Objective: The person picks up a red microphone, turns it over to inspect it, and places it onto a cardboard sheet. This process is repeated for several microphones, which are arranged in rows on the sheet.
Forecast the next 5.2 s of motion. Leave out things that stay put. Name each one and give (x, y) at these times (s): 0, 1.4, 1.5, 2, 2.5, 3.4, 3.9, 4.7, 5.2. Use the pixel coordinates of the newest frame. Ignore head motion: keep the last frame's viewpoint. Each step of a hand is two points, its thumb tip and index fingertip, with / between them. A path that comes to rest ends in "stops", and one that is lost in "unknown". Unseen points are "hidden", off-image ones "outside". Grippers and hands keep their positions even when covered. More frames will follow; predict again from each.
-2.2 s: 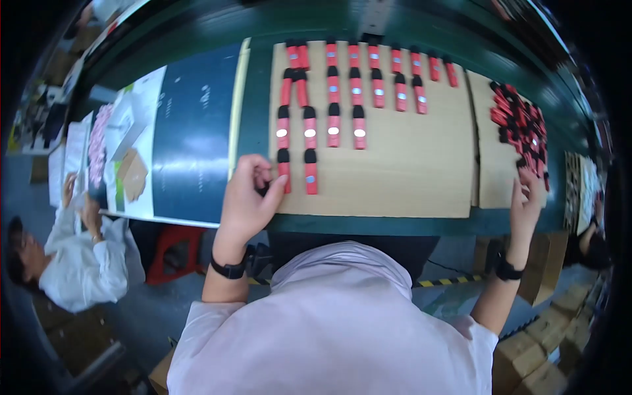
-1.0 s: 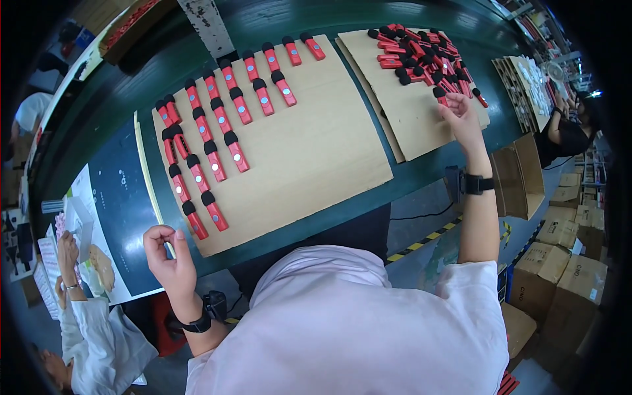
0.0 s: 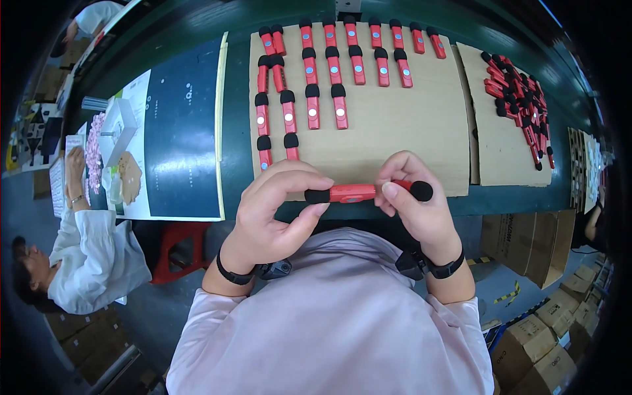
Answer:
red microphone with black foam tip: (342, 194) (348, 201) (350, 202) (331, 194) (322, 166) (319, 150) stops
red microphone with black foam tip: (409, 189) (401, 217) (399, 219) (389, 218) (338, 212) (337, 195) (338, 200) (335, 197) (342, 202)
left hand: (319, 205)/(321, 181) (343, 210)/(340, 188) (347, 209)/(343, 188) (326, 201)/(321, 175) (269, 166)/(255, 143) (318, 211)/(319, 191) (324, 214)/(324, 185) (336, 210)/(333, 183) (348, 206)/(349, 185)
right hand: (383, 187)/(374, 168) (360, 211)/(364, 186) (359, 210)/(362, 186) (356, 206)/(348, 182) (335, 191)/(327, 175) (351, 211)/(347, 177) (351, 215)/(351, 187) (350, 208)/(353, 184) (363, 204)/(366, 185)

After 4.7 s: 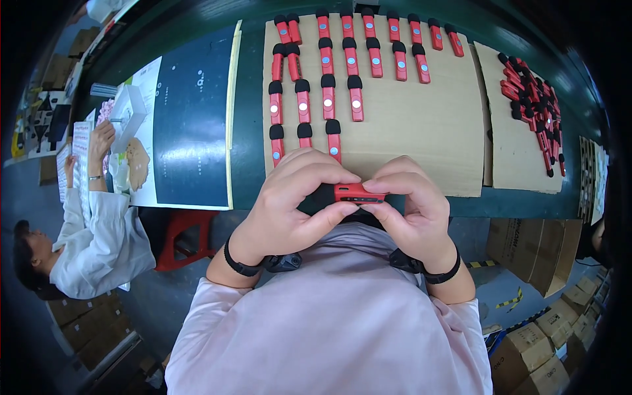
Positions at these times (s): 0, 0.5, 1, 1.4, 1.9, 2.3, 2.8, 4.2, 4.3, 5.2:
red microphone with black foam tip: (351, 194) (358, 199) (348, 181) (361, 158) (362, 146) stops
red microphone with black foam tip: hidden hidden hidden hidden hidden (542, 140) (536, 136) (368, 189) (371, 191) (364, 196)
red microphone with black foam tip: hidden hidden hidden hidden hidden hidden hidden (428, 187) (429, 192) (427, 211)
left hand: (351, 207)/(349, 178) (363, 203)/(365, 182) (330, 191)/(322, 156) (276, 155)/(257, 123) (276, 147)/(256, 111) (258, 145)/(239, 111) (251, 149)/(234, 116) (343, 202)/(346, 176) (345, 204)/(350, 177) (360, 209)/(364, 180)
right hand: (365, 205)/(370, 181) (378, 202)/(383, 182) (370, 198)/(368, 177) (368, 188)/(364, 173) (423, 169)/(425, 147) (535, 147)/(542, 137) (531, 141)/(539, 137) (400, 199)/(393, 169) (393, 201)/(389, 175) (383, 210)/(393, 185)

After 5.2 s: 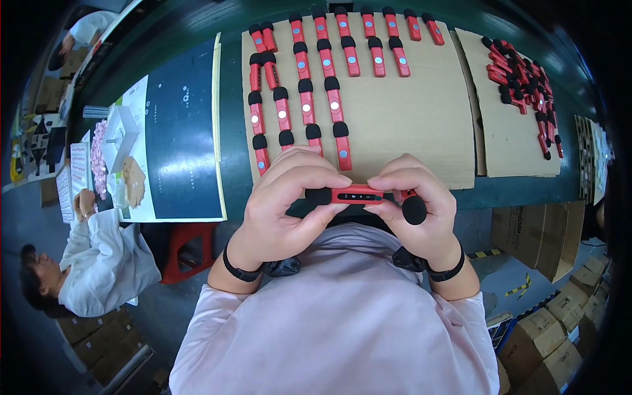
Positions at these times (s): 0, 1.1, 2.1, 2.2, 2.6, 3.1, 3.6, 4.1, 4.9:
red microphone with black foam tip: (346, 196) (402, 114) (424, 58) stops
red microphone with black foam tip: (411, 205) (451, 141) (441, 99) (420, 120) (371, 187) (374, 194) (370, 185) (422, 90) (448, 62)
left hand: (342, 208)/(342, 180) (289, 181)/(280, 147) (269, 174)/(263, 155) (284, 177)/(278, 155) (347, 202)/(348, 168) (345, 208)/(348, 180) (347, 198)/(345, 171) (290, 178)/(285, 157) (248, 169)/(244, 155)
right hand: (366, 208)/(373, 181) (428, 131)/(420, 110) (441, 104)/(434, 87) (428, 129)/(421, 110) (368, 198)/(365, 166) (366, 207)/(371, 179) (370, 200)/(372, 172) (429, 109)/(432, 103) (503, 92)/(505, 86)

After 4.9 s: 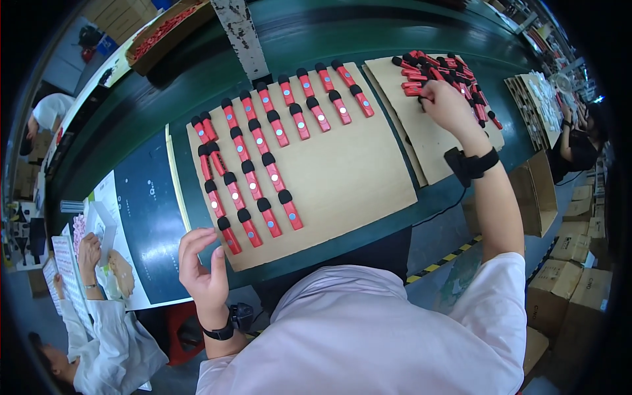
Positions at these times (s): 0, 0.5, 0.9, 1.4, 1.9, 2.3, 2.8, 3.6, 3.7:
red microphone with black foam tip: hidden (431, 105) (431, 116) (299, 236) (296, 233) (297, 238) (298, 243) (304, 169) (304, 170)
red microphone with black foam tip: hidden hidden (441, 119) (317, 226) (337, 214) (346, 225) (350, 230) (322, 185) (322, 189)
left hand: (219, 248)/(213, 238) (227, 248)/(222, 239) (234, 246)/(230, 237) (293, 247)/(287, 223) (279, 249)/(270, 228) (288, 253)/(278, 227) (297, 254)/(289, 231) (228, 237)/(216, 223) (224, 238)/(212, 224)
right hand: (423, 101)/(423, 94) (436, 111)/(436, 103) (441, 114)/(433, 110) (322, 232)/(308, 210) (331, 229)/(319, 218) (320, 246)/(318, 221) (320, 249)/(319, 227) (330, 181)/(309, 167) (330, 182)/(309, 169)

